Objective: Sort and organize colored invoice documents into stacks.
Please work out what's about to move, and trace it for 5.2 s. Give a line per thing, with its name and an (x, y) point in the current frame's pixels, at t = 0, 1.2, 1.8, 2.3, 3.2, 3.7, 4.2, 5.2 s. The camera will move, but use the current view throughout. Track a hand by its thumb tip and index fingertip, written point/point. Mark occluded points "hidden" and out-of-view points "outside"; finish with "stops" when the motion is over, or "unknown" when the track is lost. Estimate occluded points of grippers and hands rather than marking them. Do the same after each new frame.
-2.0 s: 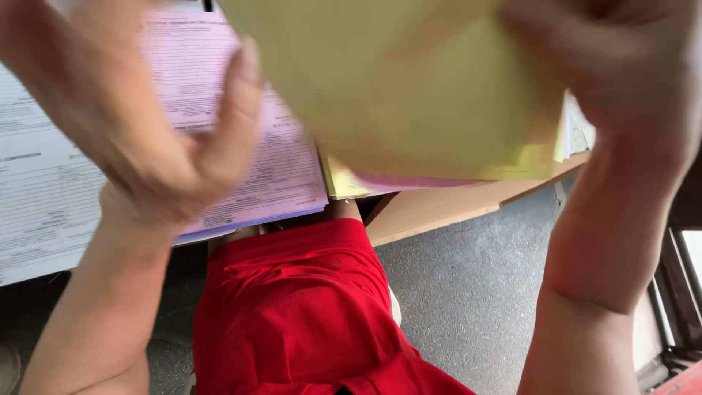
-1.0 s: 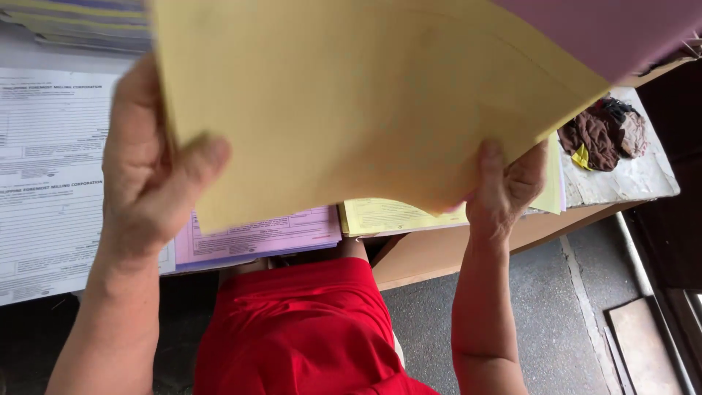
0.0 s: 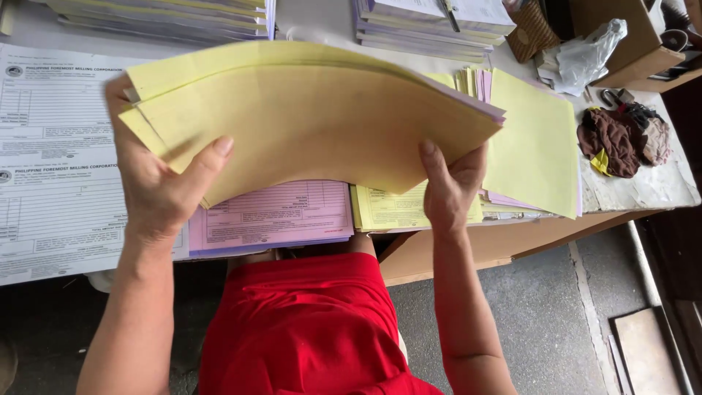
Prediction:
sheaf of yellow, pink and white invoices: (313, 123) (460, 100) (481, 144) stops
fanned bundle of white, pink and yellow invoices: hidden hidden hidden hidden (300, 127) (306, 167) (341, 120) (407, 135)
white invoice sheet: hidden hidden hidden hidden (71, 195) (56, 195) (143, 171) (227, 154)
left hand: (223, 140)/(180, 96) (140, 154)/(107, 117) outside outside (63, 293)/(59, 283) (27, 279)/(12, 275) (179, 254)/(196, 239) (249, 250)/(235, 244)
right hand: (428, 149)/(464, 114) (520, 143)/(536, 122) (471, 134)/(487, 106) (86, 299)/(62, 274) (282, 262)/(282, 232) (299, 248)/(300, 239) (385, 158)/(389, 142) (428, 196)/(430, 195)

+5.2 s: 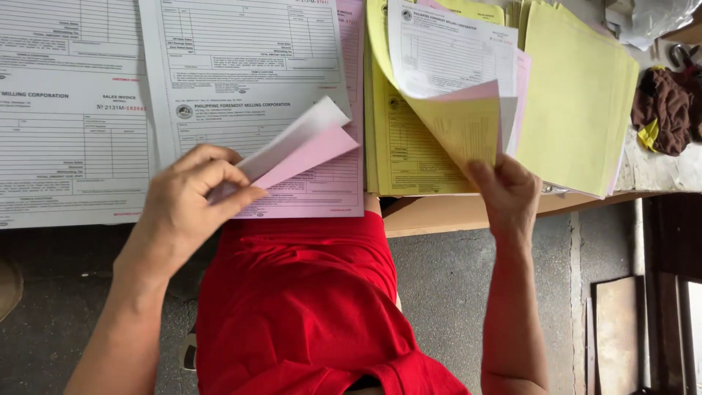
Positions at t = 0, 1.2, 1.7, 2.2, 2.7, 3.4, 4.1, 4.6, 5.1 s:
fanned bundle of white, pink and yellow invoices: (461, 88) (525, 83) (454, 106) (473, 93) (300, 92) (404, 50) (444, 108) (484, 80) (270, 122)
white invoice sheet: (66, 99) (59, 104) (78, 119) outside (227, 144) hidden hidden hidden hidden
white invoice sheet: hidden hidden hidden (64, 130) (64, 130) (64, 130) (160, 115) (236, 105) (278, 46)
left hand: (261, 197)/(246, 188) (66, 218)/(38, 207) (48, 240)/(45, 232) (63, 190)/(102, 174) (253, 211)/(261, 205) (48, 239)/(21, 195) (215, 225)/(224, 193) (260, 216)/(245, 208) (266, 231)/(252, 164)
right hand: (468, 165)/(470, 164) (507, 168)/(508, 178) (461, 197)/(462, 185) (482, 166)/(485, 155) (319, 182)/(298, 152) (473, 90)/(491, 23) (451, 201)/(452, 191) (457, 142)/(459, 112) (302, 164)/(300, 136)

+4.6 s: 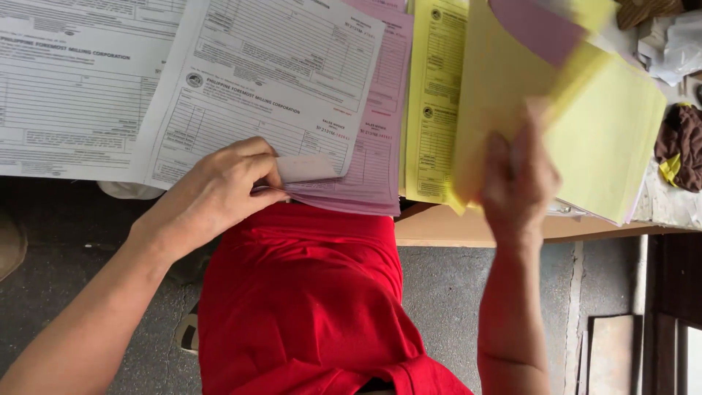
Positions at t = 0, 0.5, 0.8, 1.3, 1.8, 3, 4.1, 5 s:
fanned bundle of white, pink and yellow invoices: (526, 82) (303, 107) (426, 57) (486, 106) (478, 110) (485, 48) (479, 103) (528, 41)
white invoice sheet: (269, 88) (317, 32) hidden hidden hidden hidden hidden hidden
white invoice sheet: (71, 71) (71, 71) (71, 71) (98, 72) hidden hidden hidden hidden
white invoice sheet: hidden hidden hidden hidden (140, 97) (99, 67) (254, 80) hidden
left hand: (283, 200)/(269, 190) (290, 215)/(287, 145) (148, 217)/(124, 126) (70, 175)/(54, 171) unknown
right hand: (490, 143)/(497, 112) (330, 152)/(330, 123) (497, 83)/outside (468, 212)/(479, 213) (493, 194)/(493, 189) (570, 69)/outside (503, 179)/(501, 174) (582, 103)/(583, 117)

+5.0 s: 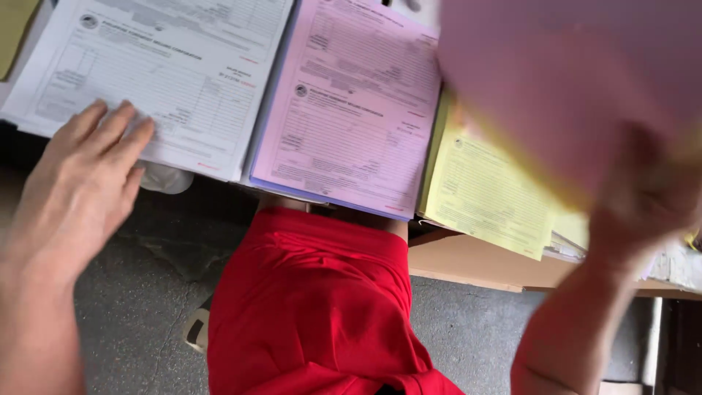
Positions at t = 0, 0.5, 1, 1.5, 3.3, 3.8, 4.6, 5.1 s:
fanned bundle of white, pink and yellow invoices: (570, 88) (500, 147) (502, 148) (634, 103) (542, 121) (639, 99) (543, 85) (566, 85)
white invoice sheet: (154, 66) (166, 60) (155, 23) (324, 94) hidden hidden hidden hidden
left hand: (143, 156)/(153, 118) (114, 145)/(107, 144) (161, 94)/(172, 85) (330, 195)/(329, 188) (406, 213)/(425, 167) (476, 68)/outside (418, 50)/(409, 25) (420, 38)/outside
right hand: (617, 148)/(616, 162) (497, 242)/(500, 231) (518, 228)/(520, 225) (625, 168)/(623, 140) (566, 196)/(571, 188) unknown

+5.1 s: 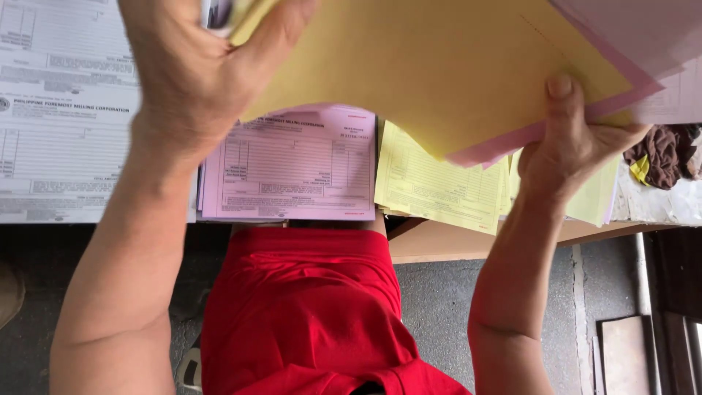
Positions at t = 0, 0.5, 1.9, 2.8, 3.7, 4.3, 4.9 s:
fanned bundle of white, pink and yellow invoices: (439, 66) (416, 66) (538, 90) outside (568, 113) stops
yellow invoice sheet: (439, 187) (439, 187) (439, 187) (439, 187) (449, 115) (456, 103) (456, 103)
left hand: (299, 45)/outside (291, 68)/outside (331, 226)/(331, 222) (334, 220)/(332, 221) (317, 231)/(315, 231) (302, 222)/(300, 221) (299, 220)/(298, 219)
right hand: (545, 86)/(585, 70) (539, 99)/(611, 61) (577, 142)/(650, 131) outside (452, 156)/(462, 129) outside outside

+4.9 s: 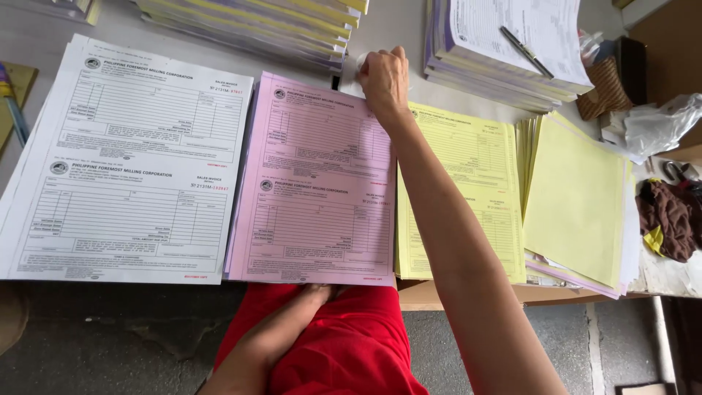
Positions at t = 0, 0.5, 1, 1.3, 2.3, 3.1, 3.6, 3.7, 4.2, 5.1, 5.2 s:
white invoice sheet: (137, 162) (137, 162) (137, 162) (137, 162) (137, 162) (133, 180) (161, 173) (236, 126) (402, 183) (348, 179) (349, 174)
white invoice sheet: hidden hidden hidden hidden hidden hidden (34, 272) (72, 231) (99, 194) (167, 194) (175, 192)
pink invoice sheet: (318, 181) (318, 181) (318, 181) (318, 181) (318, 181) (318, 181) (318, 181) (318, 181) (318, 181) (281, 247) (297, 234)
left hand: (304, 282)/(302, 280) (306, 285)/(303, 283) (329, 272)/(325, 271) (347, 253)/(342, 253) (141, 349)/(131, 321) (14, 363)/outside (114, 320)/(95, 294) (123, 323)/(105, 294) (58, 277)/(43, 267) (186, 255)/(190, 236) (190, 255)/(197, 236)
right hand: (358, 74)/(364, 72) (358, 72)/(363, 70) (351, 68)/(353, 66) (358, 70)/(362, 59) (136, 338)/(173, 321) (81, 320)/(65, 295) (137, 206)/(143, 191) (208, 167)/(213, 129) (310, 304)/(310, 280) (313, 266)/(337, 278) (324, 253)/(332, 268)

